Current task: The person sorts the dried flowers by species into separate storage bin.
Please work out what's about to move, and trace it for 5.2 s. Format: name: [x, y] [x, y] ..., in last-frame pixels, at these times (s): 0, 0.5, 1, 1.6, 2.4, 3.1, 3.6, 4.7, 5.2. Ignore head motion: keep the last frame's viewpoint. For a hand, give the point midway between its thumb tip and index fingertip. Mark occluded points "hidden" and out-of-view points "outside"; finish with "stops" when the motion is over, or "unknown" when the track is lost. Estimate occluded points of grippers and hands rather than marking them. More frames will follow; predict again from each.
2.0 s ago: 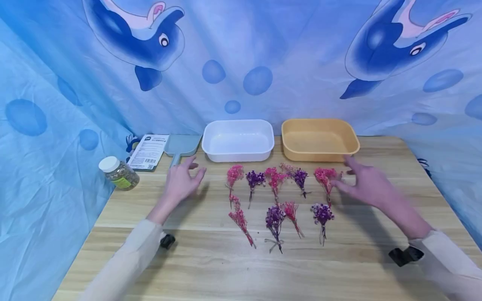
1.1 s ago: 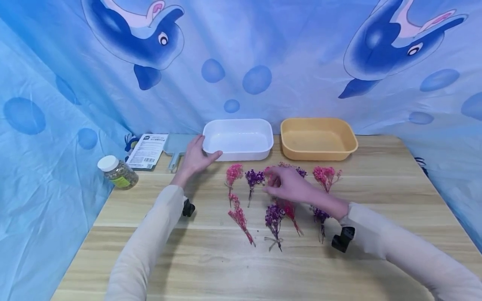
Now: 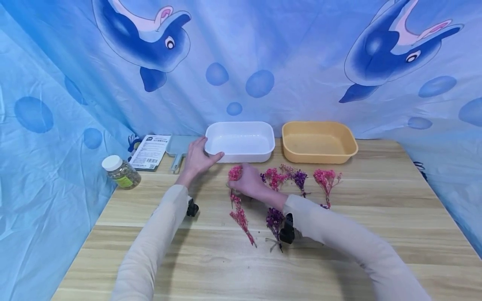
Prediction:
pink dried flower sprig: [234, 176] [233, 176] [232, 177] [232, 174] [236, 161] [238, 143] [233, 139] [228, 142] [226, 145]
right hand: [229, 176] [229, 176] [226, 179] [226, 175] [230, 166] [235, 148] [232, 143] [227, 145] [225, 146]

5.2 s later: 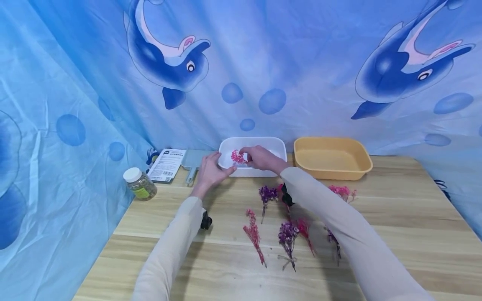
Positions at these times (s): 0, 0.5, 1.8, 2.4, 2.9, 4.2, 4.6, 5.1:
pink dried flower sprig: [281, 191] [281, 191] [281, 191] [288, 194] [290, 191] [284, 164] [273, 159] [262, 153]
right hand: [238, 159] [246, 153] [289, 196] [285, 198] [287, 195] [280, 166] [271, 162] [261, 154]

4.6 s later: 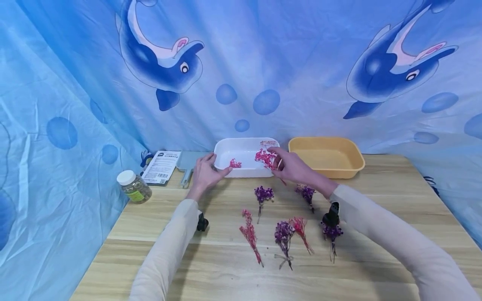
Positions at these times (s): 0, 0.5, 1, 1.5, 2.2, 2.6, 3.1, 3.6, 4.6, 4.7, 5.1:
pink dried flower sprig: [267, 159] [257, 153] [246, 151] [244, 153] [244, 160] stops
right hand: [266, 162] [256, 154] [245, 152] [242, 154] [244, 152] [266, 146] [319, 164] [348, 193] [336, 199] stops

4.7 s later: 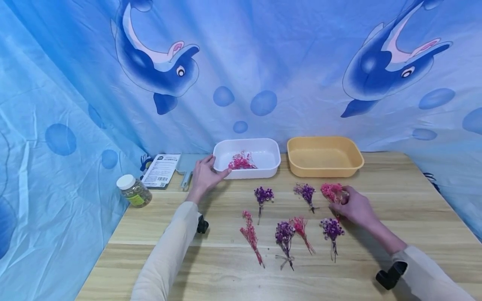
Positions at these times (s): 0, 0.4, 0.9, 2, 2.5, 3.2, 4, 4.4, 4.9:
pink dried flower sprig: [333, 194] [332, 195] [333, 190] [294, 163] [272, 153] [253, 144] [248, 158] stops
right hand: [335, 198] [334, 199] [334, 193] [296, 165] [273, 152] [253, 142] [251, 150] [255, 148] [250, 189]

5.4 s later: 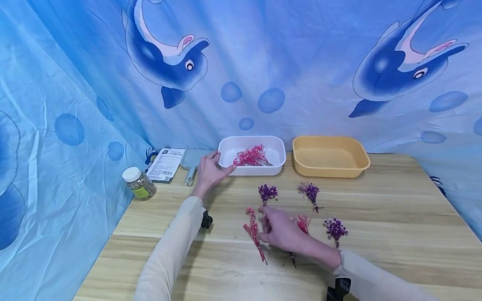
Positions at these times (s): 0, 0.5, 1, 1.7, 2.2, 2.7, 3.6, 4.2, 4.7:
slender pink dried flower sprig: [253, 232] [253, 231] [253, 231] [251, 229] [256, 211] [262, 195] [267, 156] [267, 148] [265, 151]
right hand: [253, 226] [249, 231] [249, 231] [246, 229] [250, 214] [255, 196] [262, 155] [262, 146] [262, 147]

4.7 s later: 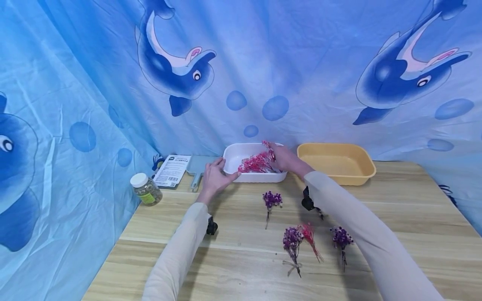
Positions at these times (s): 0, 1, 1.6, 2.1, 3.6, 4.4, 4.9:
small pink dried flower sprig: [309, 234] [309, 234] [309, 234] [309, 234] [310, 233] [304, 204] [279, 181]
right hand: [266, 154] [293, 173] [312, 212] [313, 234] [309, 238] [301, 207] [275, 182]

